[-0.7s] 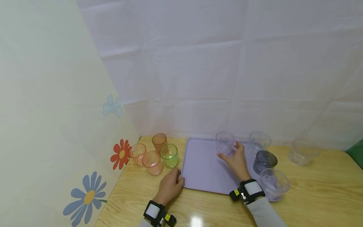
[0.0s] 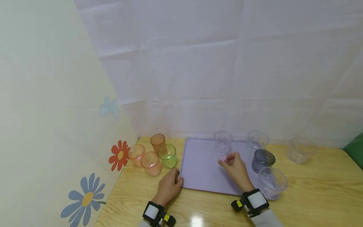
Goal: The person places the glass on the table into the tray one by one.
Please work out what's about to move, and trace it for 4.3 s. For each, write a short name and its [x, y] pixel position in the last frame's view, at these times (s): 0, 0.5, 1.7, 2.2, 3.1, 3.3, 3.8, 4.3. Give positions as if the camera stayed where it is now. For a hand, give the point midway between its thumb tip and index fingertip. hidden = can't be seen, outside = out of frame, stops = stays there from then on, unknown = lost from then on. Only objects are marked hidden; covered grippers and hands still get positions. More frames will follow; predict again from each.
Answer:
right hand: [231, 159] [233, 165] [238, 177] [242, 178] [262, 181] [271, 178] [282, 171] [289, 163]

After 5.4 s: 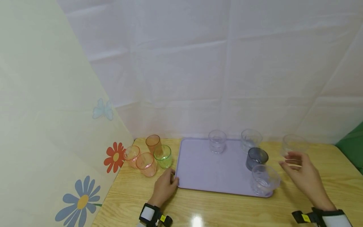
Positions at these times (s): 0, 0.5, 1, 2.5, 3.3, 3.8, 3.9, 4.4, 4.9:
right hand: [293, 157] [300, 157] [307, 158] [306, 149] [304, 147] stops

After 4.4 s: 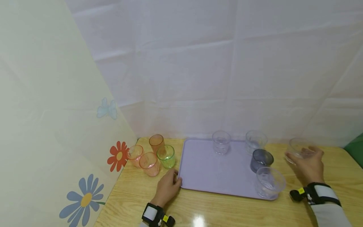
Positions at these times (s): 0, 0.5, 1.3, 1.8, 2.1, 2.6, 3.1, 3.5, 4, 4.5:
clear glass: [299, 151] [300, 151] [297, 149] [293, 144] [292, 143] [289, 142] [286, 142] [284, 141] [281, 142] [277, 141]
right hand: [309, 150] [309, 149] [306, 146] [302, 143] [301, 142] [298, 141] [294, 141] [293, 141] [289, 141] [284, 140]

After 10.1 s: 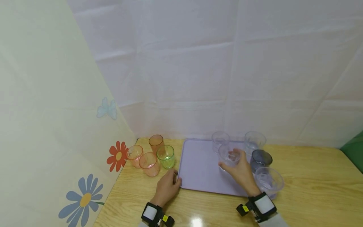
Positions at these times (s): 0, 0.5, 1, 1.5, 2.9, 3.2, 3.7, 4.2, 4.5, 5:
clear glass: [229, 157] [227, 158] [224, 159] [222, 158] stops
right hand: [235, 157] [234, 158] [232, 158] [230, 159] [231, 161] [233, 164] [235, 170] [233, 176] [234, 181] [239, 191]

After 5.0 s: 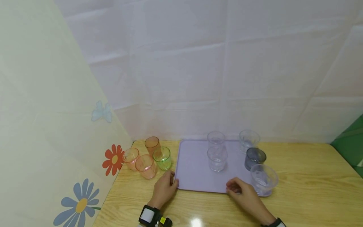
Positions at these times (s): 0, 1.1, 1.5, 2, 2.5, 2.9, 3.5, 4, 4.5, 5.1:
right hand: [235, 189] [249, 199] [259, 201] [277, 196] [284, 179] [280, 175] stops

